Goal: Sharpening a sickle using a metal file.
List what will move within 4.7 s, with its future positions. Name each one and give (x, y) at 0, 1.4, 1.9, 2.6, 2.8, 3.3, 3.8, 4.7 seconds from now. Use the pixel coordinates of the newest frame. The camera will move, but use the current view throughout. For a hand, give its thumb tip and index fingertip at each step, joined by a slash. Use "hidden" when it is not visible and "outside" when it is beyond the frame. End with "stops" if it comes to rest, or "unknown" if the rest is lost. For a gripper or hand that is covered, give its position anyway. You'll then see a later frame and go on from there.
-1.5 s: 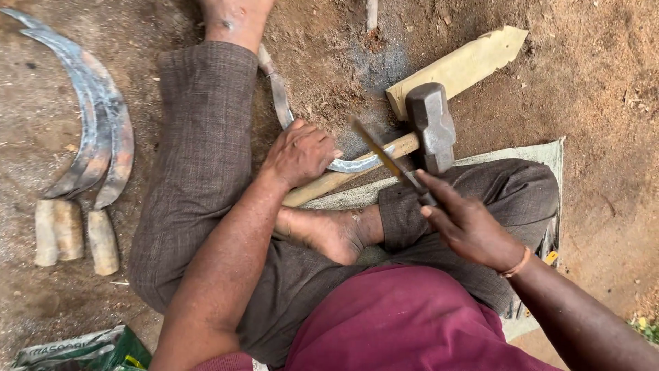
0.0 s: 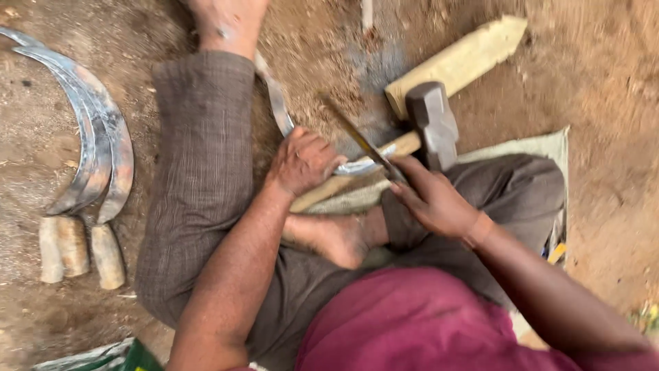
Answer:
flat metal file with wooden handle: (369, 147) (390, 163) (410, 139) (398, 158) (396, 158) (389, 158) (383, 150) (374, 139)
curved sickle with shiny edge: (309, 151) (308, 149) (323, 214) stops
left hand: (345, 159)/(331, 157) (346, 158)/(327, 162) (350, 163)/(334, 128) (65, 283)/(121, 200) (71, 281)/(128, 200) (51, 286)/(117, 195) (90, 281)/(135, 208) (265, 171)/(260, 164)
right hand: (392, 188)/(388, 158) (417, 208)/(409, 164) (421, 178)/(414, 165) (401, 179)/(390, 172) (400, 182)/(388, 174) (395, 180)/(383, 174) (395, 187)/(383, 166) (389, 173)/(379, 155)

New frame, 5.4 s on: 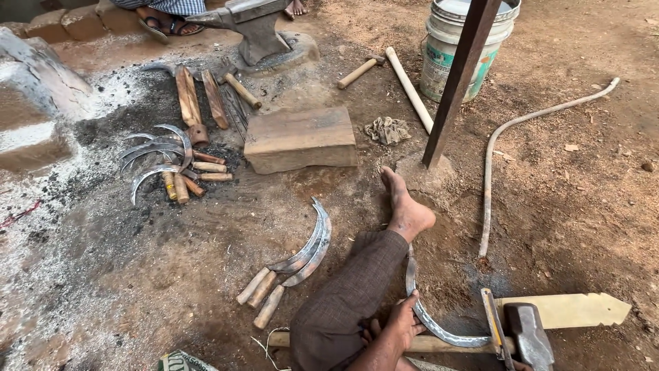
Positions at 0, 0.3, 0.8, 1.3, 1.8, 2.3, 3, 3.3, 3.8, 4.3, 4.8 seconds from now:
flat metal file with wooden handle: hidden hidden hidden (492, 341) (487, 341) (481, 339) (481, 331) (482, 331) (489, 334) stops
left hand: (415, 290)/(415, 298) (419, 291)/(421, 298) (419, 291)/(417, 297) (401, 273)/(397, 279) (73, 126)/(107, 59) (146, 118)/(180, 85) (256, 112)/(200, 89) (267, 129)/(219, 105) (249, 87)/(191, 59) (367, 91)/(322, 54) (244, 74)/(226, 21)

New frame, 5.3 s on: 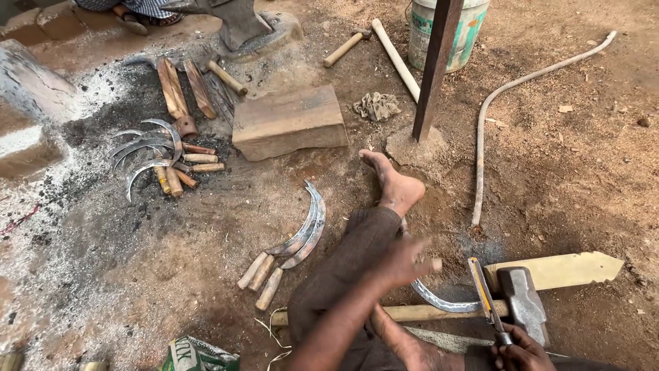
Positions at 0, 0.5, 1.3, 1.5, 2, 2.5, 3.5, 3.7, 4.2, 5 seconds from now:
flat metal file with wooden handle: (489, 304) (494, 307) (495, 308) (495, 308) (495, 314) (497, 314) (479, 319) (474, 310) (468, 315) (500, 311)
curved sickle with shiny edge: (420, 288) (421, 287) (422, 289) (422, 287) (422, 290) (423, 280) (426, 273) (423, 270) (422, 275) (419, 288)
left hand: (440, 266)/(428, 238) (436, 313)/(438, 292) (441, 315)/(445, 300) (440, 315)/(445, 298) (436, 313)/(445, 296) (435, 302)/(437, 297) (449, 288)/(438, 284) (447, 286)/(437, 282) (448, 291)/(435, 290) (417, 264)/(411, 262)
right hand: (503, 346)/(496, 325) (507, 348)/(500, 329) (505, 347)/(499, 329) (507, 349)/(499, 328) (506, 349)/(501, 331) (500, 351)/(498, 329) (492, 355)/(489, 319) (486, 348)/(486, 311) (484, 354)/(480, 316) (514, 347)/(507, 338)

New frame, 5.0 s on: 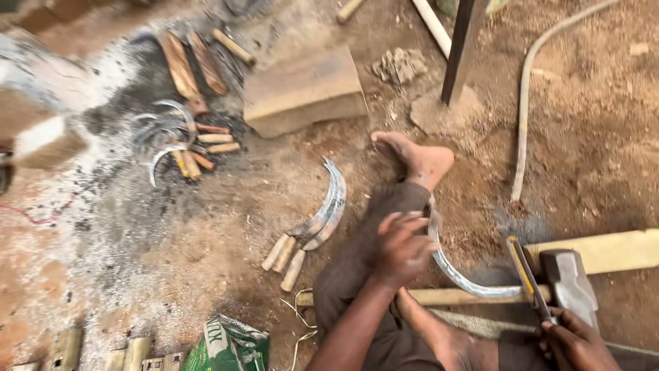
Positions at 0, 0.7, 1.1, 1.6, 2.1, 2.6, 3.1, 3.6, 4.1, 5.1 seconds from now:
flat metal file with wooden handle: (532, 285) (518, 287) (513, 281) (513, 286) (513, 289) (508, 292) (507, 294) (513, 302) (513, 302) (481, 287)
curved sickle with shiny edge: (447, 268) (447, 268) (447, 268) (447, 268) (447, 268) (447, 268) (447, 268) (447, 268) (447, 268) (424, 244)
left hand: (439, 248)/(433, 246) (301, 272)/(296, 270) (296, 297)/(285, 287) (291, 234)/(286, 236) (303, 230)/(236, 231) (306, 223)/(245, 220) (306, 206)/(296, 195) (291, 221)/(222, 220) (425, 331)/(410, 293) (454, 263)/(442, 261)
right hand: (547, 323)/(540, 313) (526, 298)/(535, 295) (508, 291)/(526, 299) (508, 297)/(517, 306) (508, 297)/(522, 307) (506, 299)/(518, 305) (514, 303)/(519, 298) (537, 303)/(545, 306) (538, 326)/(555, 313) (503, 338)/(498, 292)

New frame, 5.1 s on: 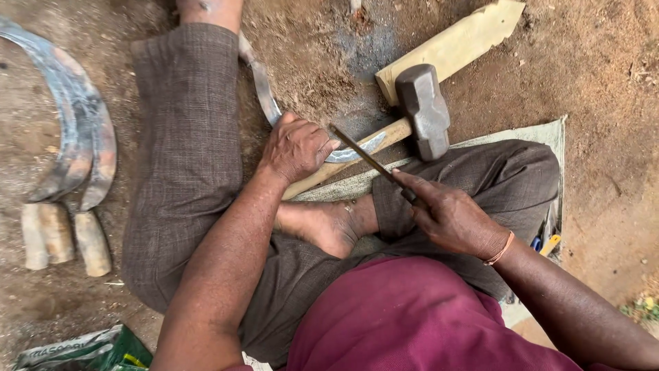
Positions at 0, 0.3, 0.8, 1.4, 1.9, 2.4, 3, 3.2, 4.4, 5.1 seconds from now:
flat metal file with wooden handle: (376, 166) (373, 177) (346, 154) (358, 139) (378, 179) (355, 163) (423, 148) (403, 173) (385, 176) (383, 153)
left hand: (335, 145)/(321, 147) (335, 148)/(318, 152) (337, 148)/(325, 147) (333, 143)/(322, 146) (336, 145)/(318, 146) (332, 145)/(329, 142) (334, 147)/(321, 143) (337, 147)/(334, 129) (321, 144)/(320, 133) (320, 143)/(315, 133)
right hand: (413, 213)/(397, 167) (410, 231)/(392, 180) (370, 192)/(360, 158) (379, 177)/(370, 138) (400, 224)/(390, 179) (378, 204)/(369, 167) (428, 190)/(424, 168) (415, 216)/(413, 196) (413, 220)/(408, 198) (402, 188)/(396, 141)

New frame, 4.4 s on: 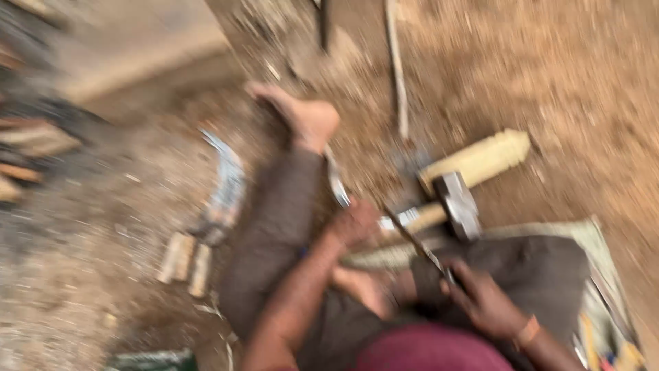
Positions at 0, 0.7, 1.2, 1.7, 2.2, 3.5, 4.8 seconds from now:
flat metal file with wooden handle: (420, 248) (418, 230) (429, 233) (446, 223) (431, 229) (413, 239) (409, 237)
curved sickle with shiny edge: (355, 214) (352, 221) (370, 261) (349, 229) (349, 225) (348, 218) (351, 218)
left hand: (370, 226)/(370, 217) (369, 223)/(365, 216) (203, 232)/(40, 281) (363, 244)/(364, 226) (376, 231)/(367, 229) (382, 223)/(364, 224) (380, 224)/(366, 224)
right hand: (445, 287)/(440, 268) (435, 260)/(429, 221) (447, 268)/(448, 235) (465, 257)/(456, 246) (454, 258)/(441, 224) (436, 268)/(426, 240) (430, 265)/(419, 234)

